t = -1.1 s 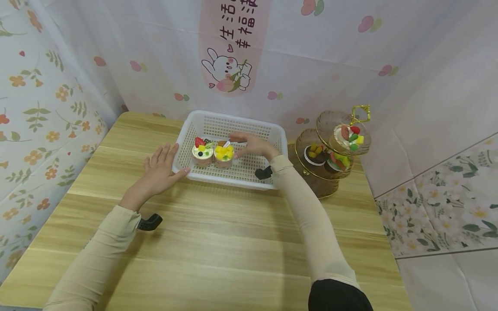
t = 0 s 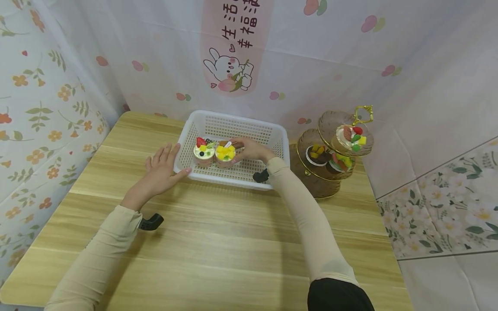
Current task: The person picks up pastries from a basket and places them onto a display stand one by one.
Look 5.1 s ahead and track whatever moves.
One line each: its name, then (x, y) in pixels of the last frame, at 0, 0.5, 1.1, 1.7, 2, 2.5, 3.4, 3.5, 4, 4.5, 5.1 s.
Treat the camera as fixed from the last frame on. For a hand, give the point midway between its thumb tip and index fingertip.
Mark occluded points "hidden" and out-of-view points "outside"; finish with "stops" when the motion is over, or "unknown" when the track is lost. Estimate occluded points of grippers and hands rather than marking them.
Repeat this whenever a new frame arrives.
yellow mango-topped cupcake: (226, 155) (226, 155) (226, 152) (229, 145) (234, 137) (252, 135) (291, 157) (297, 161) (309, 177) (310, 188) (307, 191)
right hand: (231, 152) (231, 152) (231, 150) (234, 144) (240, 138) (259, 136) (299, 159) (304, 164) (317, 181) (317, 191) (315, 194)

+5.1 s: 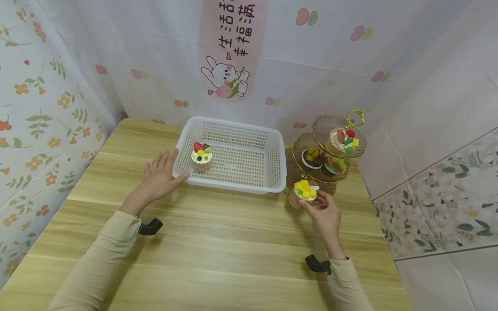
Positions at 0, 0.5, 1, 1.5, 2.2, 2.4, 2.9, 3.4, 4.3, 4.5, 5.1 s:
yellow mango-topped cupcake: (303, 193) (306, 191) (308, 187) (308, 186) (308, 184) stops
right hand: (312, 196) (314, 195) (315, 193) (316, 191) (316, 188) (316, 187) (316, 187) (314, 190) (260, 154) (238, 141) (208, 151)

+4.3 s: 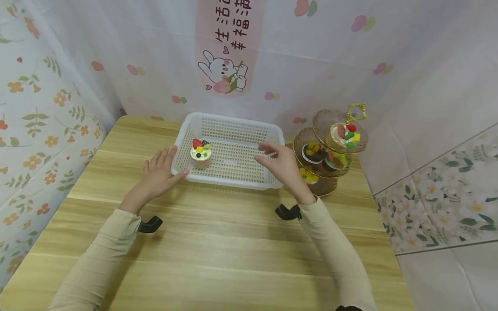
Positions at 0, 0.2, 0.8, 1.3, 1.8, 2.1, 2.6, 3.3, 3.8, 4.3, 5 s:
strawberry and blueberry cream cupcake: (201, 154) (201, 154) (201, 154) (201, 153) (201, 154) (202, 149) (210, 131) (253, 136) (294, 163) (319, 183) (328, 194)
right hand: (259, 151) (237, 137) (207, 148) (205, 151) (205, 152) (206, 147) (217, 129) (262, 140) (305, 170) (329, 191) (337, 201)

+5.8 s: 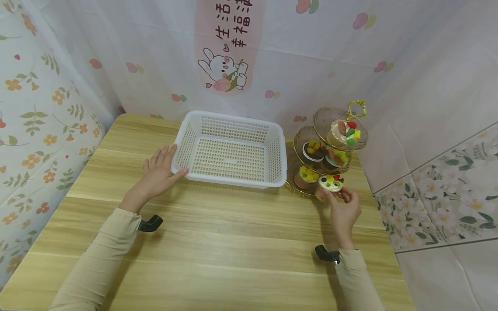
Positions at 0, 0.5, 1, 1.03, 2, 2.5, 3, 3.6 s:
strawberry and blueberry cream cupcake: (330, 186) (329, 184) (329, 184) (329, 184) (328, 181) (325, 180) (321, 180) (321, 180)

